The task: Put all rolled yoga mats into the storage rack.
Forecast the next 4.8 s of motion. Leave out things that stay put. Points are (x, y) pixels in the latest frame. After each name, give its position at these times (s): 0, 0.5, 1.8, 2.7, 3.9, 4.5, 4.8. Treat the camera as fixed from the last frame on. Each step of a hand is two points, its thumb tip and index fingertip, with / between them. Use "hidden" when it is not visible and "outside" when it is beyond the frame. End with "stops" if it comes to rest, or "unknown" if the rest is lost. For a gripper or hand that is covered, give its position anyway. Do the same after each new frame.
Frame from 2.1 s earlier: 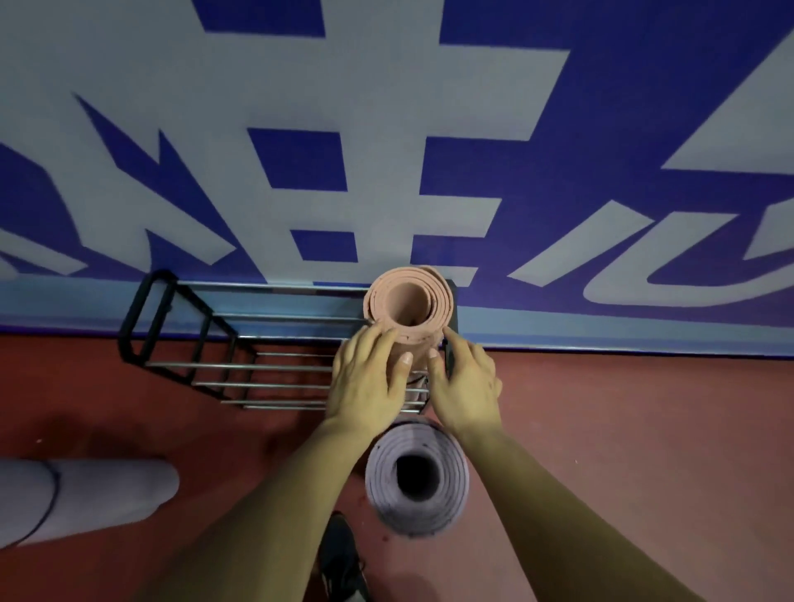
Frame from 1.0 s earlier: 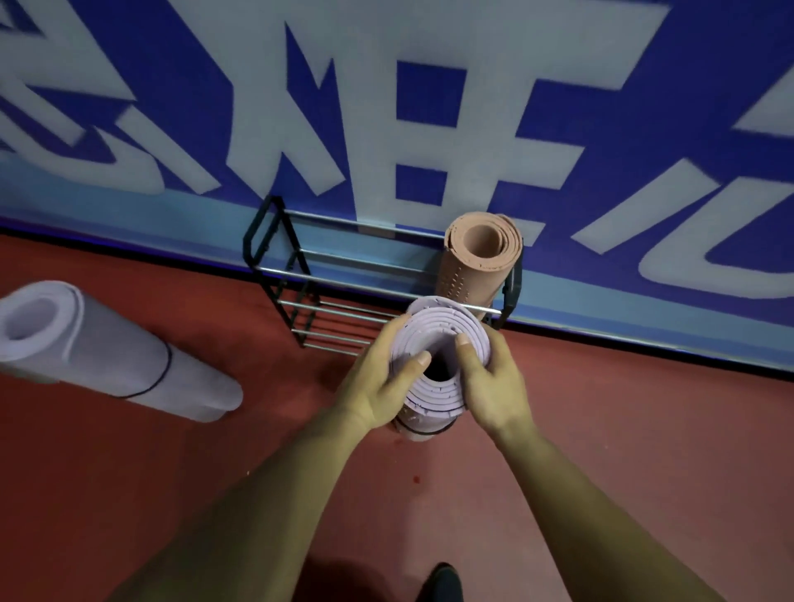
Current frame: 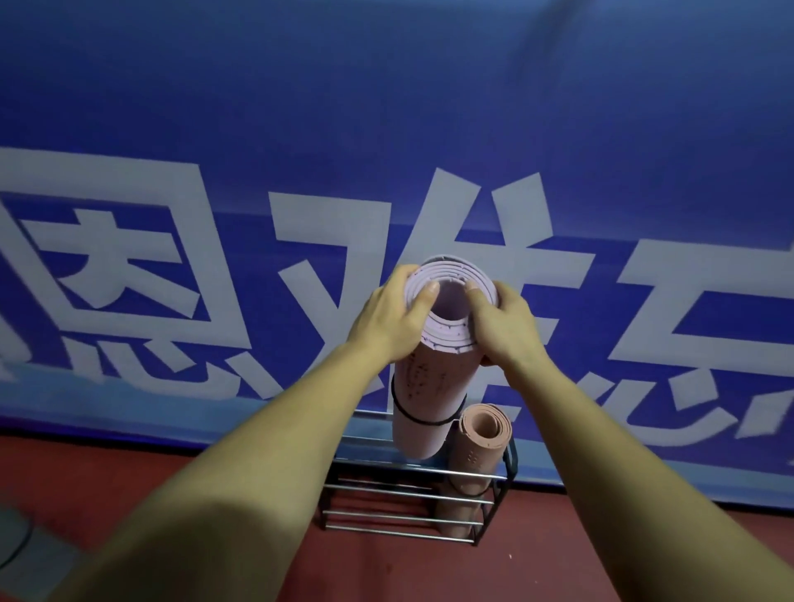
lavender rolled yoga mat: (437, 360) (438, 349) (440, 379) (434, 451) (443, 455) stops
left hand: (432, 284)/(421, 269) (436, 281)/(434, 273) (438, 319)/(440, 317) (430, 420)/(425, 406) (436, 410)/(429, 401) (440, 414)/(427, 403) (437, 417)/(429, 407)
right hand: (471, 280)/(468, 289) (464, 279)/(461, 290) (466, 324)/(465, 329) (452, 410)/(450, 414) (455, 421)/(475, 431) (449, 422)/(476, 429) (447, 420)/(473, 428)

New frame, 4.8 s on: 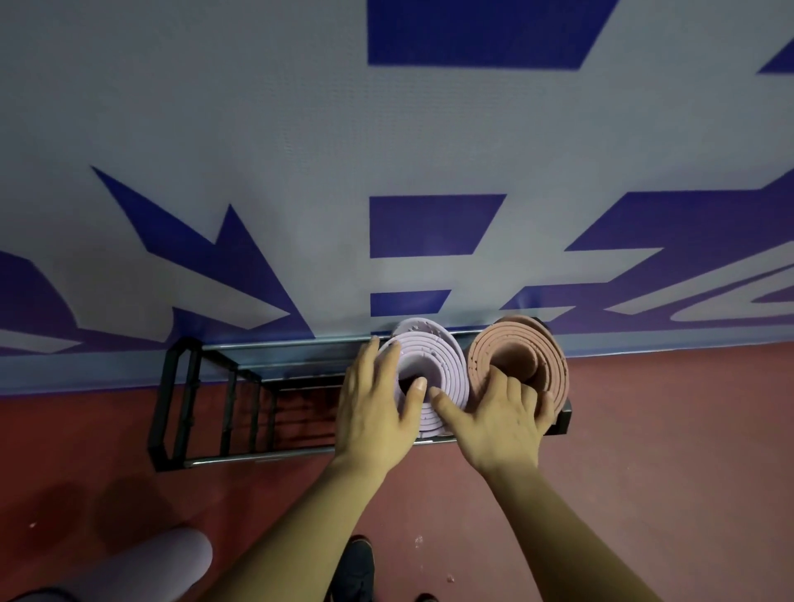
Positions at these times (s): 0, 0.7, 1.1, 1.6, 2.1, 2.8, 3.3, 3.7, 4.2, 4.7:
lavender rolled yoga mat: (112, 576) (112, 576) (112, 576) (112, 576) (112, 576) (112, 576) outside outside hidden hidden
left hand: (417, 379)/(395, 344) (413, 383)/(406, 350) (419, 384)/(406, 346) (393, 418)/(386, 357) (163, 515)/(171, 449) outside outside outside unknown
right hand: (438, 386)/(489, 370) (436, 382)/(490, 361) (442, 386)/(490, 364) (428, 394)/(464, 360) (211, 479)/(246, 413) outside outside outside unknown

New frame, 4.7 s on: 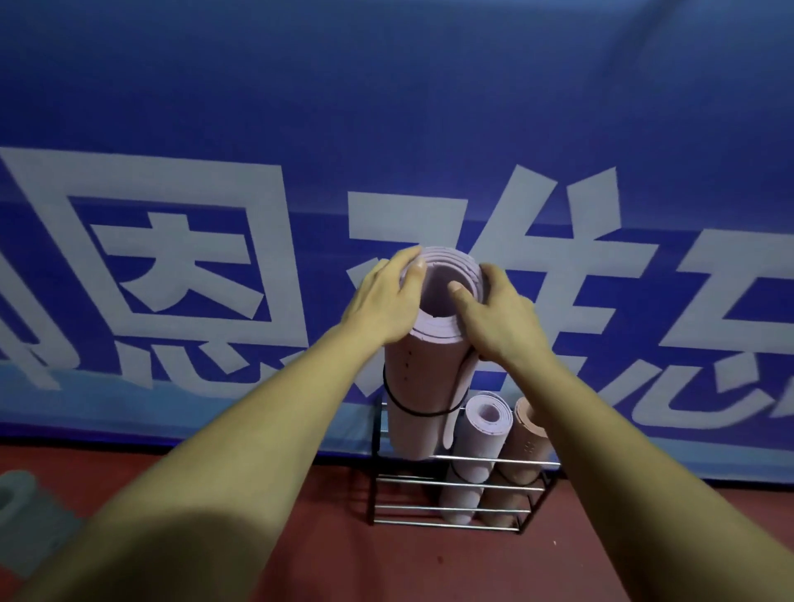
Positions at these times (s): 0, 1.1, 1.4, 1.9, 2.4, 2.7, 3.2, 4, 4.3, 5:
lavender rolled yoga mat: (429, 357) (444, 347) (442, 349) (445, 351) (445, 371) (440, 391) (440, 416) (455, 452) (451, 454) (448, 441)
left hand: (416, 258)/(416, 243) (447, 230)/(446, 250) (450, 240)/(451, 249) (467, 239)/(464, 245) (464, 279)/(462, 274) (458, 311)/(454, 302) (450, 364)/(443, 350) (443, 398)/(435, 385) (441, 401)/(432, 393) (444, 391)/(439, 387)
right hand: (455, 281)/(479, 265) (466, 255)/(481, 260) (470, 261)/(482, 267) (482, 259)/(494, 265) (476, 296)/(491, 293) (466, 325)/(483, 319) (455, 368)/(473, 356) (458, 402)/(466, 395) (463, 402)/(482, 396) (466, 403)/(472, 394)

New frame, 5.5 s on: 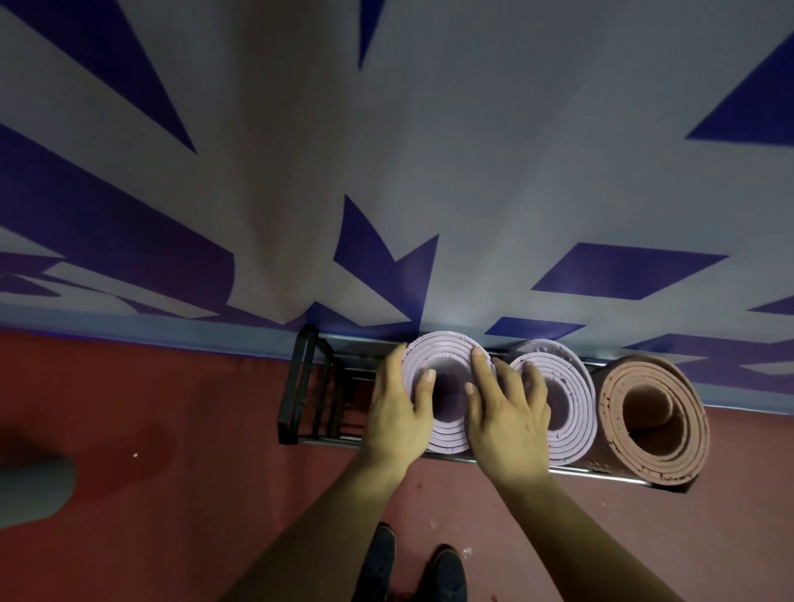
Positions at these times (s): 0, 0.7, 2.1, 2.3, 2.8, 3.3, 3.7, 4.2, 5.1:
lavender rolled yoga mat: (445, 393) (435, 405) (435, 384) (438, 383) (432, 389) (423, 390) stops
left hand: (424, 371)/(407, 345) (406, 378)/(396, 352) (403, 354)/(392, 325) (405, 357)/(395, 330) (414, 381)/(395, 337) (392, 372)/(375, 333) (361, 380)/(352, 347) (151, 429)/(159, 391) outside
right hand: (473, 384)/(482, 353) (464, 399)/(466, 369) (457, 373)/(466, 349) (462, 374)/(467, 348) (458, 376)/(463, 351) (442, 378)/(450, 351) (415, 380)/(421, 354) (173, 417)/(210, 365) outside

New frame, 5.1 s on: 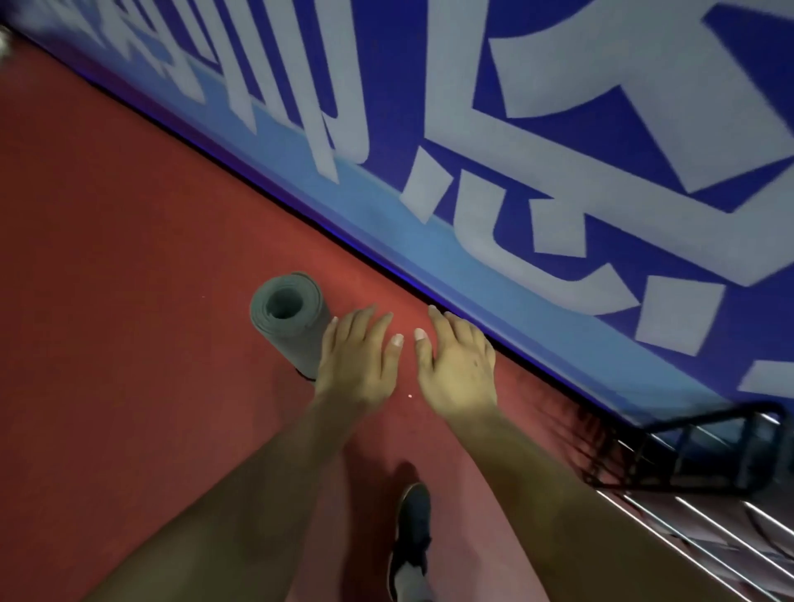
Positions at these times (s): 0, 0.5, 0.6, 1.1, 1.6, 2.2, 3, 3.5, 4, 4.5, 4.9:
gray-green rolled yoga mat: (295, 325) (295, 325) (295, 325) (342, 323) (550, 350) outside outside outside outside outside outside
left hand: (393, 337)/(385, 317) (281, 283)/(277, 268) (276, 288)/(266, 266) (298, 282)/(301, 266) (554, 259)/(580, 213) unknown
right hand: (421, 330)/(434, 304) (304, 287)/(327, 279) (299, 293)/(329, 283) (313, 290)/(339, 282) (565, 298)/(637, 282) unknown

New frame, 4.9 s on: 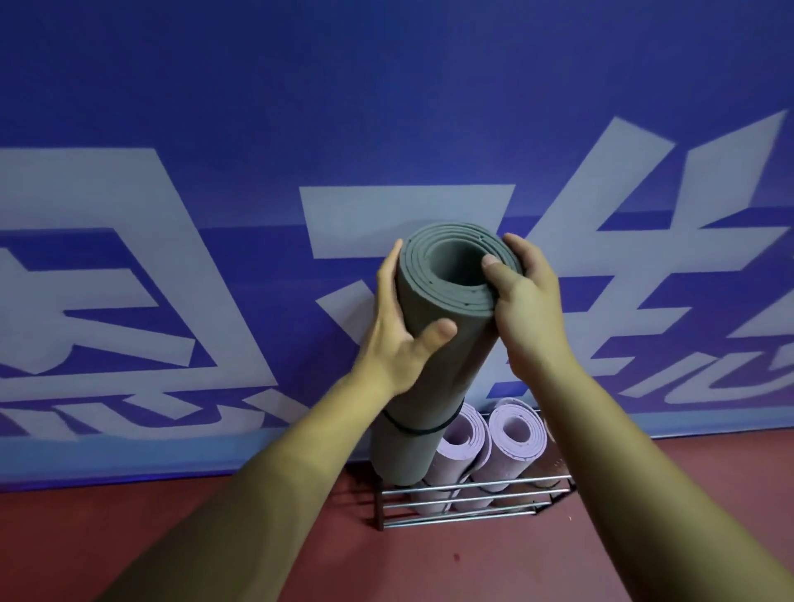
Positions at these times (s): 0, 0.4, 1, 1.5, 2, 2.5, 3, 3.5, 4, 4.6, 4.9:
gray-green rolled yoga mat: (432, 351) (460, 347) (471, 342) (448, 358) (428, 381) (424, 388) (422, 385) (424, 384) (422, 403) (413, 411) (414, 413)
left hand: (460, 317)/(399, 250) (487, 357)/(416, 288) (491, 336)/(420, 300) (468, 365)/(415, 335) (431, 376)/(388, 341) (427, 353)/(412, 317) (418, 354)/(400, 336) (413, 352)/(408, 344) (411, 385)/(407, 381) (399, 393)/(395, 391) (402, 400)/(396, 389)
right hand: (485, 258)/(497, 233) (513, 265)/(505, 245) (509, 270)/(510, 247) (475, 322)/(480, 295) (445, 351)/(457, 326) (437, 340)/(449, 320) (444, 345)/(445, 332) (440, 344)/(448, 331) (439, 376)/(442, 364) (431, 389)/(431, 379) (431, 393)/(432, 383)

